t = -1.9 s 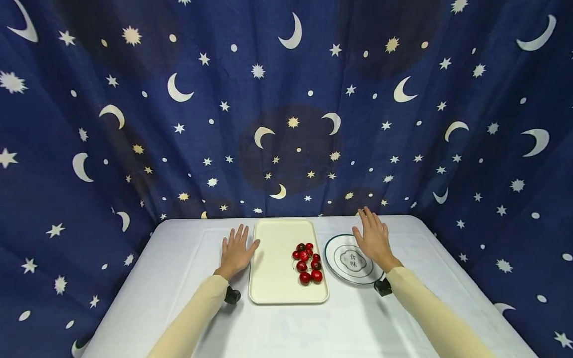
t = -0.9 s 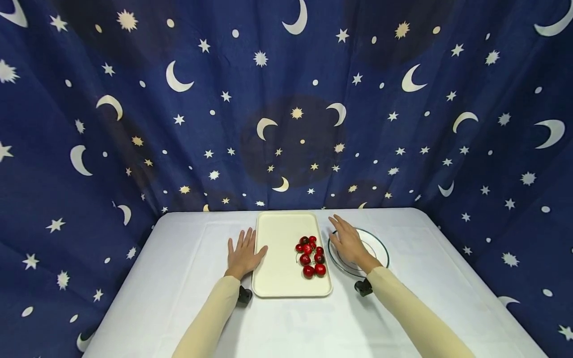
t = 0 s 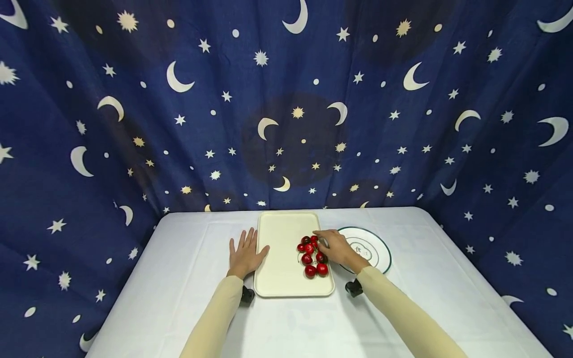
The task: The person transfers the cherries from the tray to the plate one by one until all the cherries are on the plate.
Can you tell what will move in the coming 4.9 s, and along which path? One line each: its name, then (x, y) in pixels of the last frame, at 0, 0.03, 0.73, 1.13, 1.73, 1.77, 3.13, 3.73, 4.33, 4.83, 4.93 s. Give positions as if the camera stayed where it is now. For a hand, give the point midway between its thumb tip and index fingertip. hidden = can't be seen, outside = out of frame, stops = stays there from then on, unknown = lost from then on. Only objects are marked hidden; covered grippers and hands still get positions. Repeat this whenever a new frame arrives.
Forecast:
small red cherry: (314, 240) (314, 240) (314, 239) (314, 238) (316, 241) (316, 241) (351, 239) stops
right hand: (326, 238) (326, 238) (323, 241) (323, 240) (324, 240) (324, 240) (359, 239) (357, 238) (332, 233) (314, 231) (310, 231)

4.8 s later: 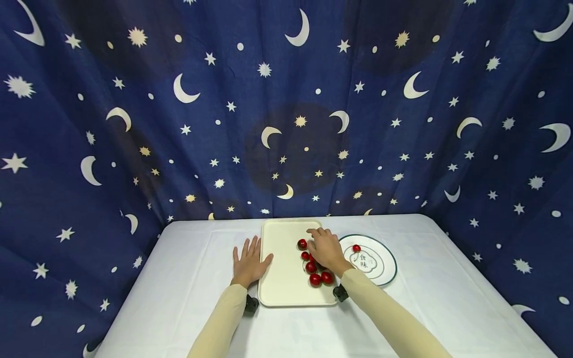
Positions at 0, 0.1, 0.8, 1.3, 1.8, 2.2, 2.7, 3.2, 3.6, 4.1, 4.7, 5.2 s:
dark red cherry: (302, 244) (302, 244) (302, 244) (308, 240) (329, 236) (346, 237) (352, 243) (352, 245) stops
right hand: (317, 238) (314, 238) (309, 244) (315, 240) (337, 236) (355, 237) (364, 243) (364, 245) (359, 241) (341, 242) (332, 248) (330, 252)

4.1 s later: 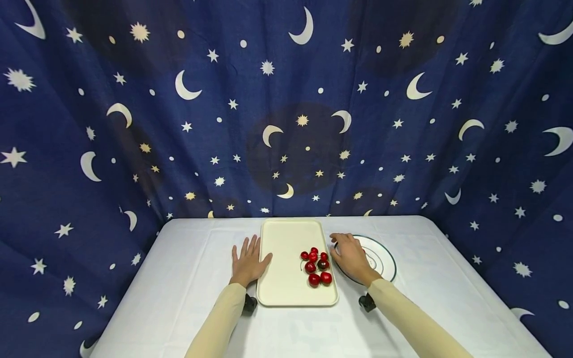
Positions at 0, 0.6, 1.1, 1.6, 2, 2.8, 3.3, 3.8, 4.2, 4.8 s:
small red cherry: (324, 257) (324, 257) (323, 253) (329, 246) (339, 242) (356, 240) (351, 242) (350, 246) hidden hidden
small red cherry: (314, 251) (314, 251) (314, 251) (320, 245) (317, 237) stops
right hand: (341, 243) (332, 248) (330, 253) (335, 247) (346, 244) (365, 241) (359, 242) (358, 245) (353, 239) (334, 234)

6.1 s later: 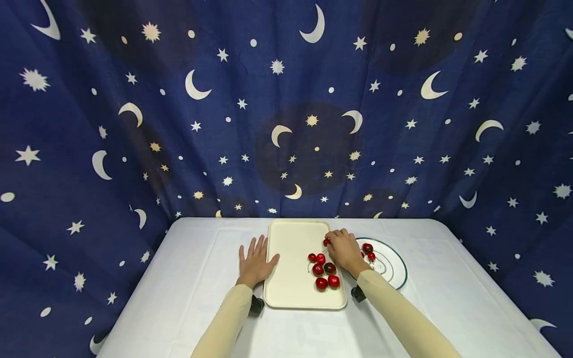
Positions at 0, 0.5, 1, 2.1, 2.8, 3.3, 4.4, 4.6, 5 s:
small red cherry: (326, 242) (327, 243) (338, 235) (366, 244) hidden hidden (366, 248) stops
right hand: (337, 242) (338, 244) (346, 235) (376, 246) (379, 241) (355, 240) (328, 255) stops

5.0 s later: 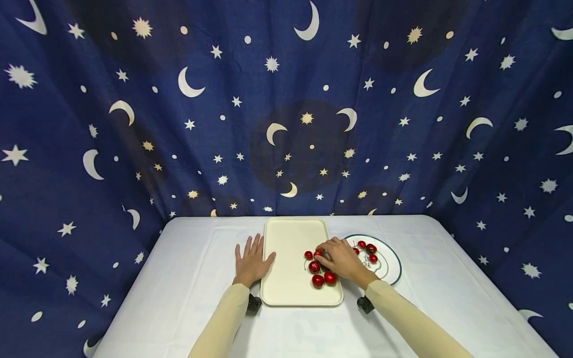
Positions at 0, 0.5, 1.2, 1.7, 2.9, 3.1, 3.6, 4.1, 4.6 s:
bright red cherry: (319, 254) (320, 251) (343, 242) (356, 246) hidden hidden (352, 249) stops
right hand: (326, 256) (327, 251) (350, 241) (363, 245) (344, 240) (335, 242) (320, 249) (314, 254) (317, 255)

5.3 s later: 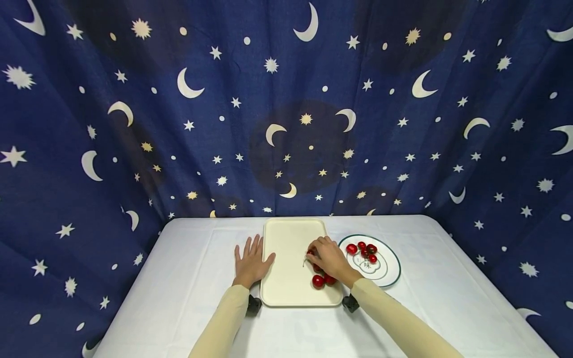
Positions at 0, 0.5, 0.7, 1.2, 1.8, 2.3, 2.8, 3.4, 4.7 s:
small red cherry: (312, 252) (321, 246) (327, 243) (348, 241) (357, 241) (363, 244) (361, 245) hidden hidden
right hand: (318, 255) (328, 247) (335, 244) (357, 242) (367, 242) (374, 245) (368, 240) (341, 246) (336, 256)

